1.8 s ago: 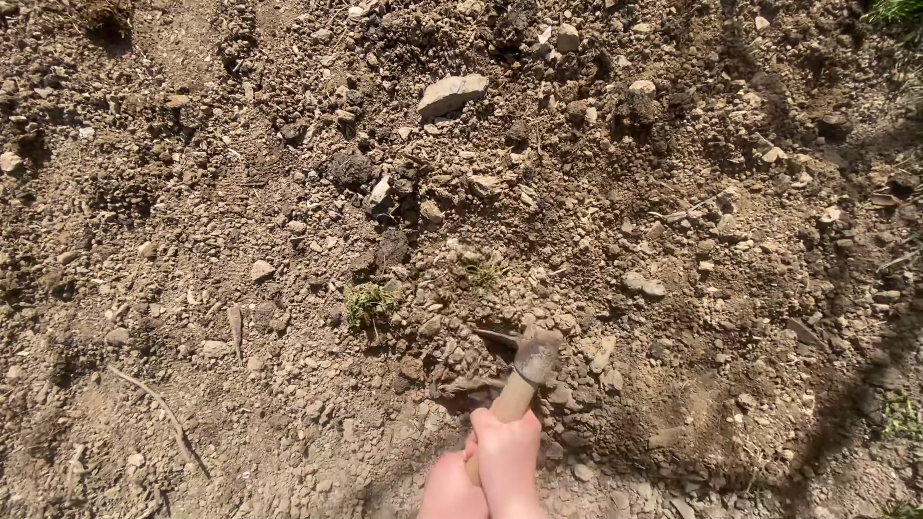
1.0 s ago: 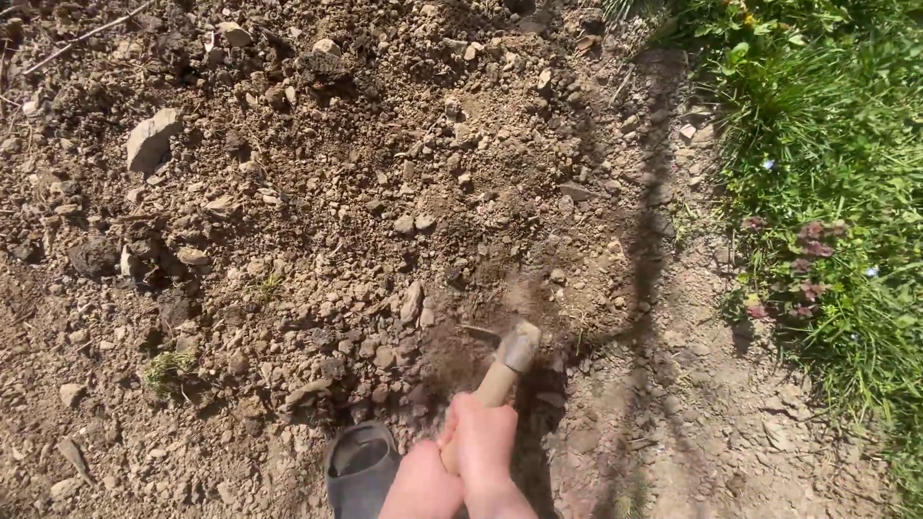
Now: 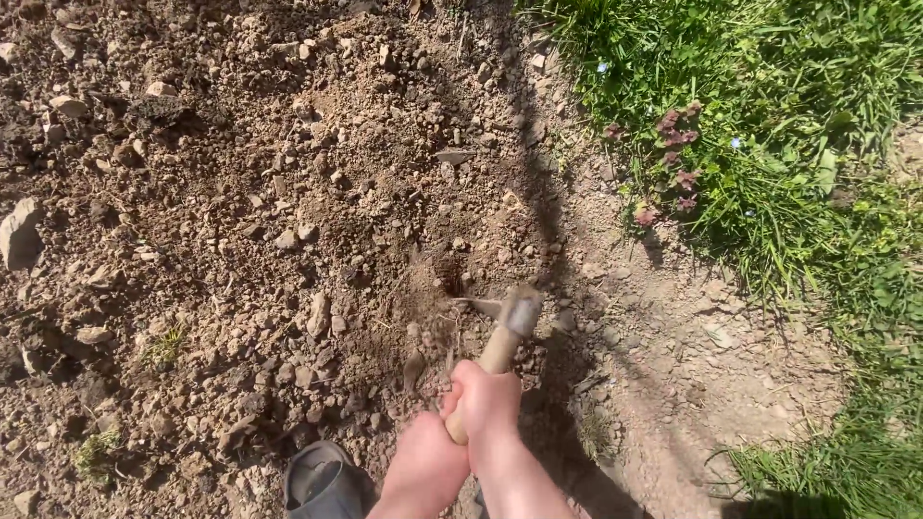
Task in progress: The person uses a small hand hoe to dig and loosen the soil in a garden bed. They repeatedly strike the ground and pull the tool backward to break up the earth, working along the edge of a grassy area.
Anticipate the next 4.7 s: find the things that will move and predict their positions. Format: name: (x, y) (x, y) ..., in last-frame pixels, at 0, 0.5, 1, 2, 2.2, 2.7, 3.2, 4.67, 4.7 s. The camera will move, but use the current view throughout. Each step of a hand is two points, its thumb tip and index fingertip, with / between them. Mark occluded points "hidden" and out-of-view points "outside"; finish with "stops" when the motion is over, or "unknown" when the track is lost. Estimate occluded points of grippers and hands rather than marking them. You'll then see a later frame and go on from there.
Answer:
small hand hoe with wooden handle: (505, 337) (680, 256) (638, 343) (788, 372) (783, 395) (718, 393) (748, 420) (670, 305) (681, 287)
left hand: (479, 435)/(464, 451) (607, 354)/(602, 353) (582, 440)/(574, 455) (698, 469)/(676, 469) (716, 455)/(689, 453) (638, 474)/(628, 483) (655, 470)/(642, 469) (630, 420)/(618, 415) (643, 386)/(628, 399)
right hand: (455, 375)/(460, 385) (609, 285)/(615, 289) (575, 375)/(577, 385) (785, 384)/(727, 386) (808, 398)/(748, 409) (662, 390)/(668, 405) (675, 413)/(681, 426) (689, 303)/(624, 318) (699, 296)/(631, 310)

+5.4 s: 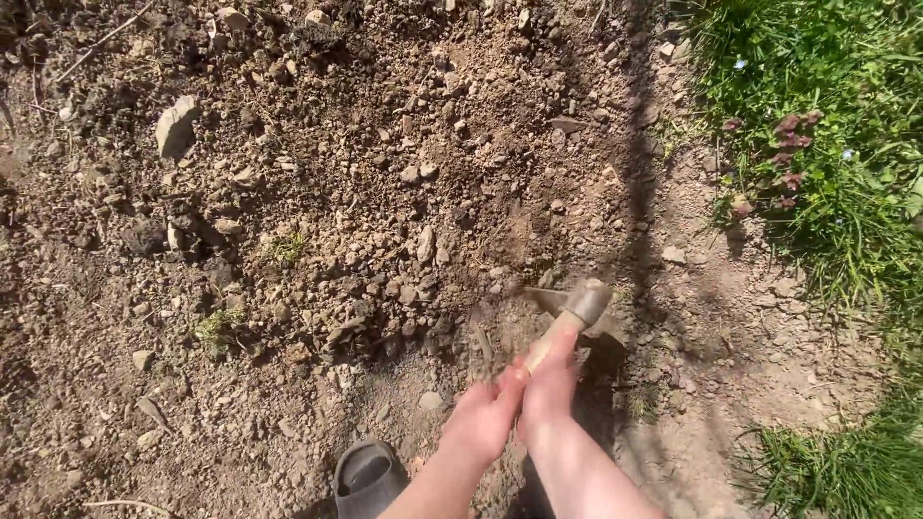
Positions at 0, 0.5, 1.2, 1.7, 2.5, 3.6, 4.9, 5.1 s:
small hand hoe with wooden handle: (568, 319) (563, 249) (439, 243) (383, 337) (325, 346) (300, 350) (97, 284) (88, 237)
left hand: (523, 371)/(516, 407) (525, 311)/(523, 340) (405, 313)/(423, 365) (352, 397)/(385, 449) (292, 409)/(312, 448) (251, 440)/(281, 486) (88, 363)/(170, 378) (82, 311)/(164, 326)
right hand: (568, 323)/(527, 343) (571, 256)/(532, 286) (442, 254)/(423, 281) (379, 345)/(371, 354) (336, 352)/(316, 389) (318, 357)/(294, 390) (110, 287)/(132, 326) (105, 231)/(133, 270)

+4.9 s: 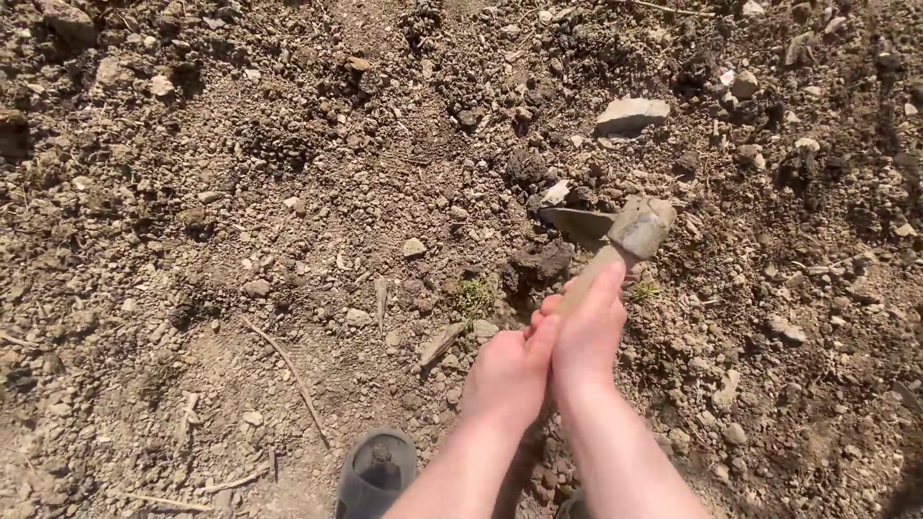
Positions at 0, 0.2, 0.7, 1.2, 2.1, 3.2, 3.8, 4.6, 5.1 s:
small hand hoe with wooden handle: (610, 248) (621, 196) (492, 259) (463, 266) (411, 324) (529, 357) (566, 405) (628, 404) (695, 449)
left hand: (562, 314)/(549, 360) (575, 256)/(554, 298) (455, 330)/(461, 380) (433, 325)/(442, 377) (379, 392)/(383, 440) (478, 419)/(465, 451) (522, 449)/(511, 482) (557, 505)/(534, 501) outside/(632, 484)
right hand: (622, 262)/(563, 288) (642, 206)/(582, 234) (503, 266)/(460, 299) (475, 273)/(431, 304) (423, 332)/(384, 366) (497, 351)/(489, 383) (509, 422)/(517, 430) (625, 402)/(597, 423) (659, 438)/(659, 464)

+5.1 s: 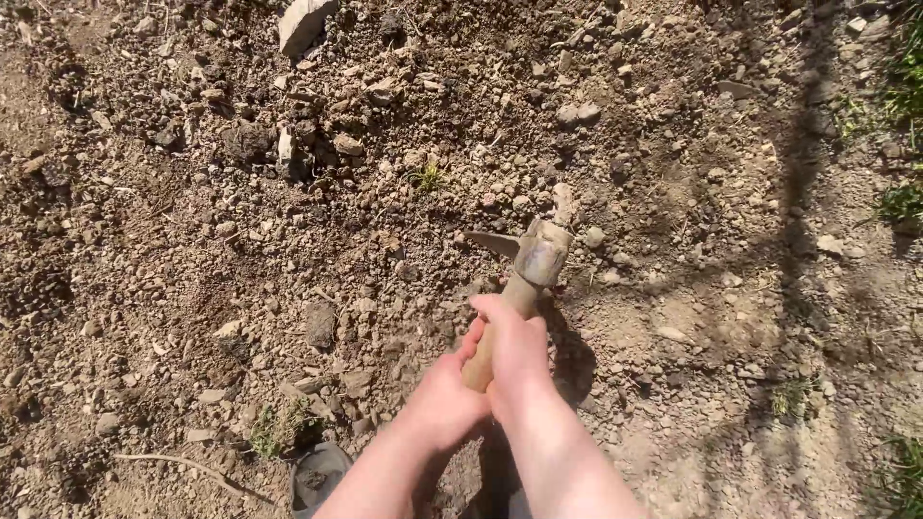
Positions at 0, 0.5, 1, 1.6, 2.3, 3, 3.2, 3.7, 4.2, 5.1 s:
small hand hoe with wooden handle: (524, 283) (526, 346) (774, 292) (639, 361) (753, 366) (679, 452) (651, 465) (725, 403) (761, 382) (847, 447)
left hand: (508, 401)/(507, 347) (497, 468)/(491, 443) (718, 382)/(700, 370) (567, 447)/(554, 449) (686, 427)/(650, 418) outside outside outside/(655, 512) (725, 480)/(708, 479) (826, 516)/outside
right hand: (474, 299)/(502, 317) (479, 363)/(481, 375) (709, 287)/(706, 310) (597, 355)/(593, 377) (712, 347)/(697, 370) (618, 438)/(614, 473) (595, 459)/(592, 498) (742, 415)/(686, 421) (772, 384)/(734, 408) (840, 444)/(788, 455)

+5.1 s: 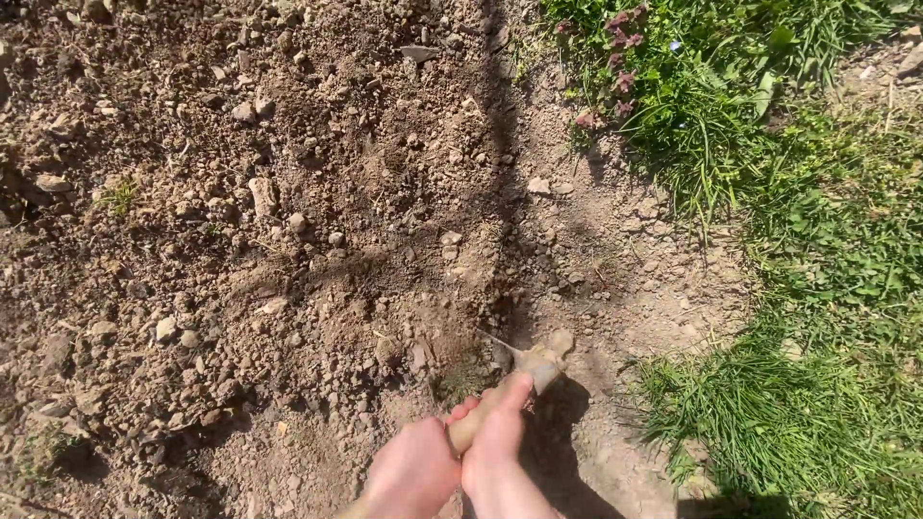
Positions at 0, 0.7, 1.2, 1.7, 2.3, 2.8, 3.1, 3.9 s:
small hand hoe with wooden handle: (522, 378) (559, 360) (580, 296) (439, 362) (380, 352) (312, 278) (313, 337) (253, 356)
left hand: (461, 446)/(446, 457) (495, 414)/(479, 416) (516, 387)/(506, 385) (390, 446)/(388, 466) (356, 430)/(363, 454) (322, 390)/(336, 377) (313, 429)/(327, 441) (244, 456)/(267, 467)
right hand: (527, 376)/(486, 395) (575, 360)/(526, 369) (583, 304)/(539, 315) (438, 365)/(421, 390) (376, 352)/(355, 392) (301, 289)/(284, 330) (314, 335)/(313, 368) (254, 355)/(250, 393)

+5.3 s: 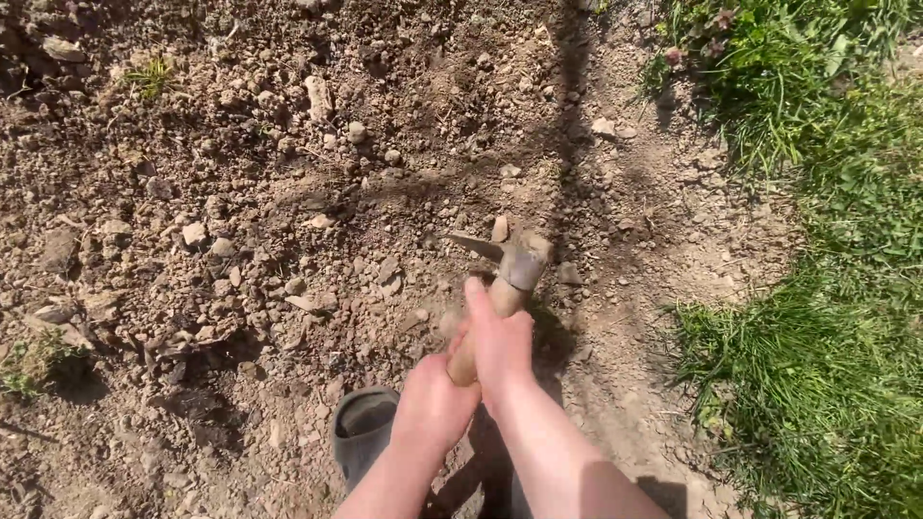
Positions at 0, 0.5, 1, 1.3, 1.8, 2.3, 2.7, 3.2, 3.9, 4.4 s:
small hand hoe with wooden handle: (508, 285) (540, 328) (673, 287) (639, 339) (698, 367) (627, 367) (707, 317) (605, 327) (650, 346) (746, 393)
left hand: (475, 380)/(471, 395) (500, 423)/(483, 421) (628, 353)/(598, 374) (586, 402)/(555, 403) (643, 411)/(608, 418) (568, 411)/(540, 418) (647, 375)/(617, 381) (565, 389)/(542, 405) (602, 396)/(575, 396) (660, 448)/(643, 437)
right hand: (470, 280)/(471, 317) (503, 340)/(505, 355) (616, 298)/(619, 310) (592, 347)/(597, 351) (645, 360)/(653, 371) (581, 361)/(588, 373) (651, 319)/(662, 328) (555, 337)/(561, 335) (606, 340)/(608, 351) (693, 388)/(703, 403)

